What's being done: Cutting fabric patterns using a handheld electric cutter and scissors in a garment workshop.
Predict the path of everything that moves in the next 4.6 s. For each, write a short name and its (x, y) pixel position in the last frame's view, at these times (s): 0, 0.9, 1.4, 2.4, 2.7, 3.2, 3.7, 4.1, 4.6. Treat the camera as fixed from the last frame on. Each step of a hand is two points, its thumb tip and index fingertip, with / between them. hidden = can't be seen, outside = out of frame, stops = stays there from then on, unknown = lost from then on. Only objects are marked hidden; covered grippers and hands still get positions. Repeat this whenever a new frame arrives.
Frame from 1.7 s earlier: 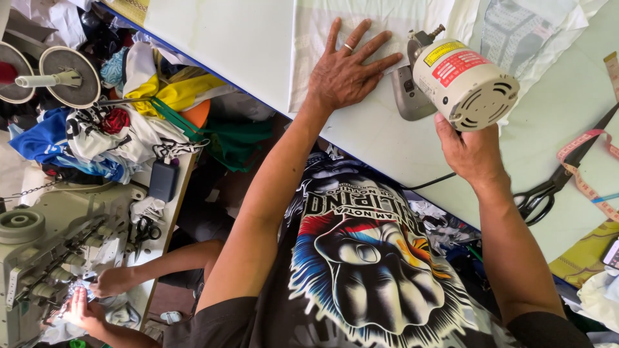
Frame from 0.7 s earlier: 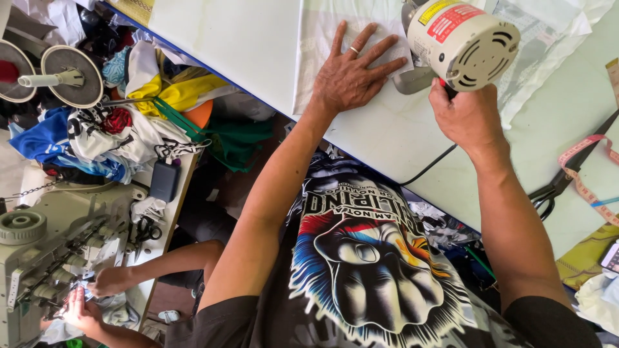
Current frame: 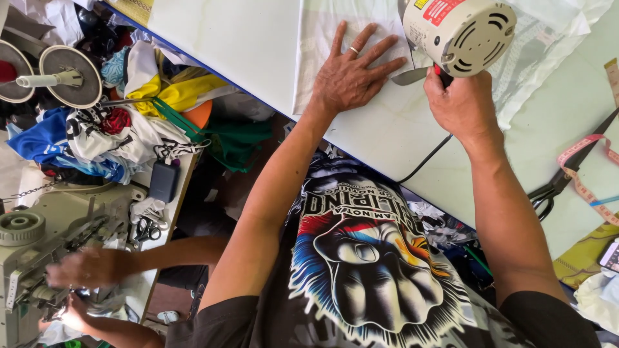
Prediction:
electric fabric cutter: (450, 34) (447, 31) (448, 23) (460, 107) (451, 144) (441, 145) (431, 142) stops
white and pale green fabric panel: (350, 43) (350, 43) (350, 43) (333, 29) (345, 15) (352, 8) stops
white patterned fabric offcuts: (538, 41) (538, 41) (538, 41) (538, 41) (538, 41) (519, 70) (568, 102) (528, 121) (357, 259)
left hand: (390, 78)/(407, 58) (382, 70)/(385, 33) (380, 68)/(385, 34) (369, 58)/outside (388, 37)/outside (447, 14)/(449, 15) unknown
right hand: (437, 67)/(438, 65) (424, 68)/(429, 74) (418, 60)/(424, 78) (440, 141)/(453, 128) (440, 171)/(450, 154) (446, 188)/(442, 176) (508, 98)/(561, 72) (463, 173)/(471, 160) (347, 251)/(351, 251)

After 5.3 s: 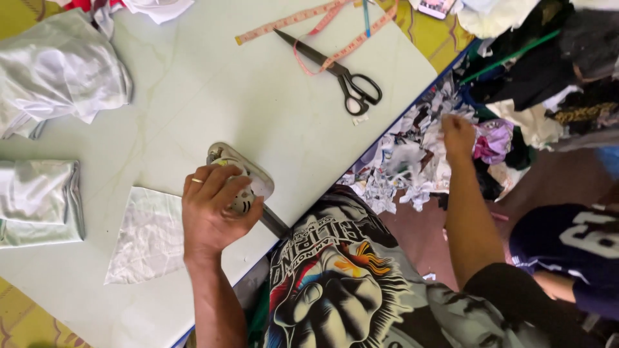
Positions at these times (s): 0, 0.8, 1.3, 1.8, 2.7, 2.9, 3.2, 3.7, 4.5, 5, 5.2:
electric fabric cutter: (238, 189) (234, 178) (236, 173) (98, 339) outside stops
black tailor scissors: (339, 72) (339, 72) (339, 72) (339, 72) (339, 72) (339, 72) (339, 72) (338, 75) (292, 179) (271, 171) (269, 170)
white and pale green fabric panel: (148, 237) (148, 237) (148, 237) (148, 237) (157, 231) (172, 200) (187, 167) (184, 172) stops
left hand: (261, 194)/(250, 184) (255, 180)/(243, 175) (245, 180)/(214, 168) outside (163, 250)/(146, 246) (179, 212)/(165, 208) (193, 182)/(180, 176) (209, 154)/(176, 139) stops
right hand: (443, 116)/(448, 118) outside (465, 13)/(454, 6) (360, 48)/(371, 53) (194, 206)/(195, 198) (212, 173)/(212, 167) (258, 128)/(260, 120) (354, 113)/(348, 101) (307, 201)/(317, 195) (282, 198)/(297, 187) (279, 196)/(294, 187)

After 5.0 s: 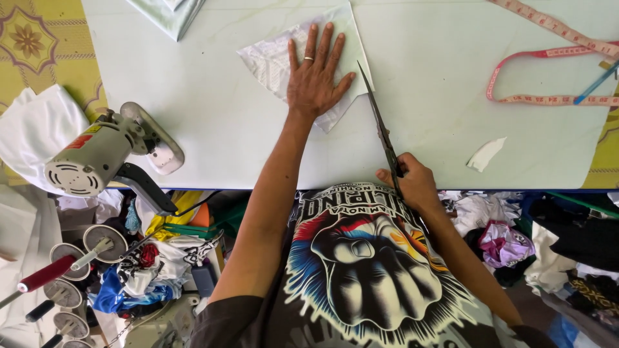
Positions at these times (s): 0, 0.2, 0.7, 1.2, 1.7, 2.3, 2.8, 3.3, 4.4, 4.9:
black tailor scissors: (385, 138) (384, 136) (383, 130) (385, 130) (387, 131) (385, 123) (384, 125) (388, 129) (380, 115) (411, 117)
left hand: (355, 73)/(342, 33) (355, 73)/(343, 33) (355, 73)/(341, 33) (355, 73)/(340, 32) (356, 73)/(342, 32) (355, 73)/(340, 32) (352, 64)/(339, 29) (334, 14)/(336, 1) (338, 31)/(339, 15) (340, 29)/(338, 12)
right hand: (378, 171)/(392, 172) (375, 167)/(391, 169) (376, 162)/(393, 170) (378, 164)/(396, 173) (377, 164)/(401, 171) (375, 156)/(397, 165) (373, 157)/(398, 166) (378, 165)/(397, 167) (369, 150)/(388, 156) (399, 151)/(410, 155)

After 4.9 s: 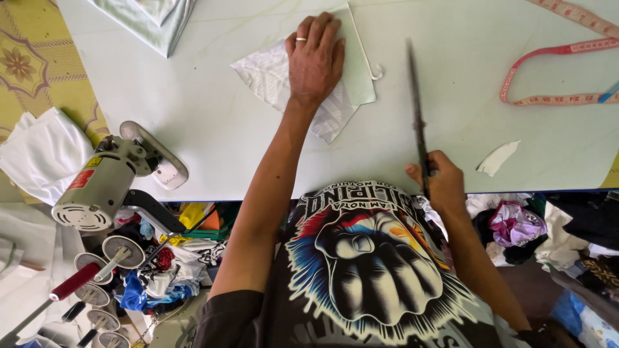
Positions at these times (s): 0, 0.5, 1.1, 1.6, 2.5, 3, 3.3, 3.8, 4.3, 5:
black tailor scissors: (419, 126) (438, 134) (408, 147) (410, 149) (412, 150) (412, 153) (401, 139) (394, 138) (390, 128) (405, 140)
left hand: (340, 39)/(337, 21) (336, 20)/(338, 19) (341, 24)/outside (323, 41)/(333, 34) (319, 54)/(339, 50) (317, 55)/(332, 57) (317, 55)/(333, 56) (317, 57)/(333, 58) (317, 58)/(332, 57) (341, 60)/(327, 62)
right hand: (405, 166)/(417, 168) (420, 173)/(432, 177) (403, 193)/(420, 182) (404, 193)/(422, 183) (407, 196)/(427, 183) (411, 196)/(425, 191) (390, 182)/(417, 182) (378, 178)/(404, 184) (374, 170)/(402, 178) (394, 185)/(418, 182)

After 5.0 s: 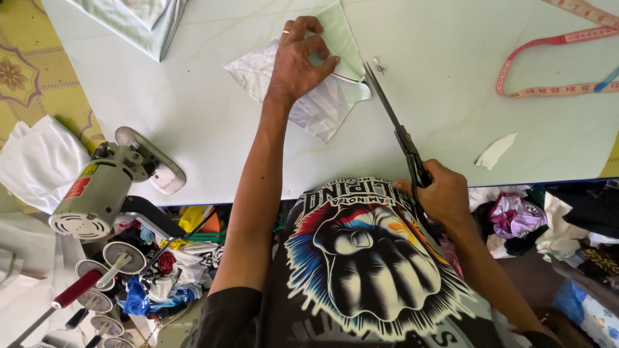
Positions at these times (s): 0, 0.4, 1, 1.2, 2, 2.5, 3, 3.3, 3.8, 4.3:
black tailor scissors: (403, 138) (410, 143) (389, 134) (396, 145) (400, 148) (391, 128) (388, 130) (387, 130) (383, 119) (382, 116)
left hand: (337, 60)/(323, 62) (336, 62)/(323, 61) (335, 62)/(322, 61) (335, 62)/(322, 61) (338, 82)/(341, 77) stops
right hand: (394, 184)/(417, 180) (401, 186)/(422, 188) (377, 174)/(405, 176) (391, 183)/(410, 184) (397, 189)/(418, 192) (376, 172)/(412, 166) (375, 171)/(403, 177) (374, 173)/(406, 174) (370, 161)/(405, 165) (367, 160)/(403, 162)

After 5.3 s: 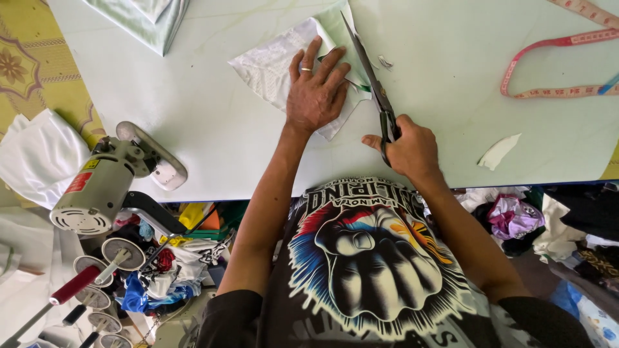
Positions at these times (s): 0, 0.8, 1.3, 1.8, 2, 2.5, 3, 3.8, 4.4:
black tailor scissors: (380, 96) (378, 85) (403, 116) (382, 96) (392, 93) (385, 94) (378, 84) (372, 75) (374, 76)
left hand: (345, 79)/(346, 68) (345, 79)/(345, 68) (352, 54)/(344, 33) (346, 46)/(341, 22) stops
right hand: (363, 138)/(399, 140) (363, 132)/(402, 134) (395, 160)/(428, 163) (371, 142)/(401, 144) (379, 137)/(405, 144) (375, 141)/(408, 142) (366, 127)/(401, 131) (357, 119)/(396, 121) (359, 119)/(394, 124)

